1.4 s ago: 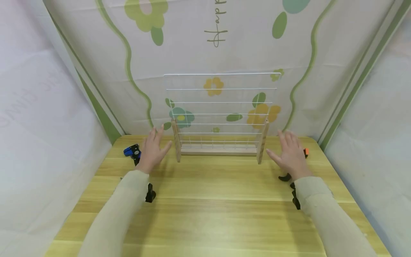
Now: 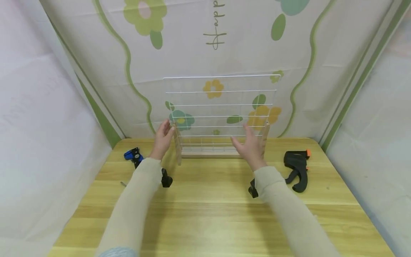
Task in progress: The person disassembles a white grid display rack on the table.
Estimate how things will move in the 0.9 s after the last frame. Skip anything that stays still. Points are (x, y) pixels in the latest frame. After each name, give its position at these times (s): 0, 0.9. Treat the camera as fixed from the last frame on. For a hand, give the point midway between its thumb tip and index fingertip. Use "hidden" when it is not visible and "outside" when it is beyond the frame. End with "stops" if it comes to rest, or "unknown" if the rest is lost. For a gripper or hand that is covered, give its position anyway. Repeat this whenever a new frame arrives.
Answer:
right hand: (238, 131) (223, 123)

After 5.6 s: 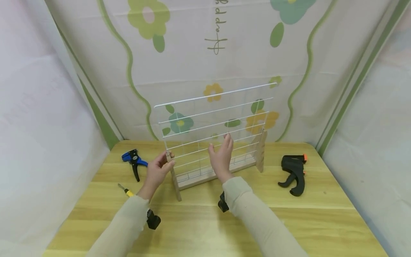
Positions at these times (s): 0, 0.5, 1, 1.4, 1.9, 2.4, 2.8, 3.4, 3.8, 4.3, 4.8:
white wire grid panel: (218, 138) (217, 140) (218, 140) (218, 140) (218, 140) (218, 139) (218, 139) (219, 131) (218, 129) stops
right hand: (218, 138) (217, 140) (218, 136) (217, 135) (217, 136) (218, 135) (218, 134) (219, 129) (219, 127) stops

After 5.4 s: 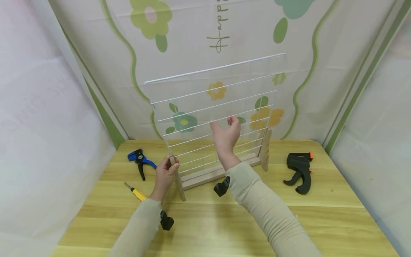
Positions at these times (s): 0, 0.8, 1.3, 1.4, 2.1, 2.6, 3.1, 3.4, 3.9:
white wire grid panel: (220, 120) (222, 116) (222, 115) (222, 115) (220, 113) (221, 112) (221, 111) stops
right hand: (221, 118) (222, 115) (222, 113) (222, 113) (222, 112) (222, 111) (222, 109) stops

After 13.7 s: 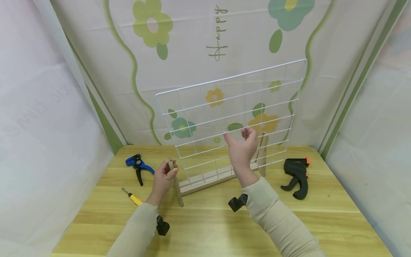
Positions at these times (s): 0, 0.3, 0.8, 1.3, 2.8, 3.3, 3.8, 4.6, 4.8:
white wire grid panel: (234, 130) (237, 132) (239, 138) (244, 144) (258, 156) (258, 156) (252, 159) (250, 162) (249, 162)
wooden rack stand: (219, 176) (219, 177) (219, 177) (219, 176) (216, 172) (213, 172) (208, 173) (204, 174) (202, 174)
left hand: (176, 166) (176, 166) (176, 164) (180, 160) (174, 180) (172, 182) (170, 186) (165, 192) (166, 194)
right hand: (234, 130) (237, 133) (239, 137) (244, 144) (256, 156) (256, 156) (251, 159) (249, 162) (249, 162)

